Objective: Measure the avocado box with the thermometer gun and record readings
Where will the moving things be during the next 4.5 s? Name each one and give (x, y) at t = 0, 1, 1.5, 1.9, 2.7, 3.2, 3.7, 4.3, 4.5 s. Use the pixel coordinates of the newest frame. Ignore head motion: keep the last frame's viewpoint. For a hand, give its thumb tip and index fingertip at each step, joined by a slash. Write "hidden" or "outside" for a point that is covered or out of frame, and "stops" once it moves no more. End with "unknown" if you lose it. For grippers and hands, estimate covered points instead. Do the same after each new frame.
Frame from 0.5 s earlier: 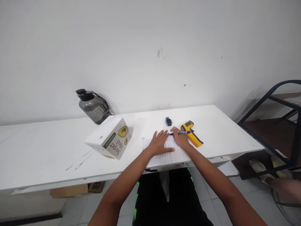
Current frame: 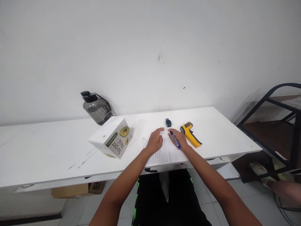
white avocado box: (112, 137) (113, 135) (112, 139) (138, 148) (153, 167) (146, 163) (108, 149) (110, 145) (111, 139)
yellow thermometer gun: (189, 133) (186, 129) (189, 134) (186, 164) (187, 196) (184, 193) (190, 169) (182, 157) (180, 144)
blue pen: (175, 139) (163, 141) stops
left hand: (162, 136)/(164, 129) (122, 147)/(103, 145) (123, 149)/(106, 148) (138, 162)/(125, 153) (151, 197)/(134, 167) (146, 188)/(130, 167) (120, 160)/(97, 159) (122, 156)/(99, 156) (120, 151)/(99, 150)
right hand: (170, 133)/(167, 130) (182, 131)/(185, 128) (186, 138)/(190, 137) (186, 180)/(186, 171) (196, 222)/(188, 207) (184, 213)/(182, 198) (181, 179)/(183, 168) (177, 166)/(177, 152) (179, 153)/(187, 135)

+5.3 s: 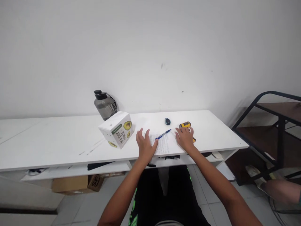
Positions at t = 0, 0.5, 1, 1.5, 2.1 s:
blue pen: (163, 134) (167, 132) (179, 134) stops
left hand: (156, 140)/(150, 132) (167, 134)/(167, 132) (166, 134)/(167, 135) stops
right hand: (177, 132)/(176, 128) (171, 132)/(170, 130) (172, 132)/(171, 130) (171, 136)/(171, 138) (171, 137)/(171, 139)

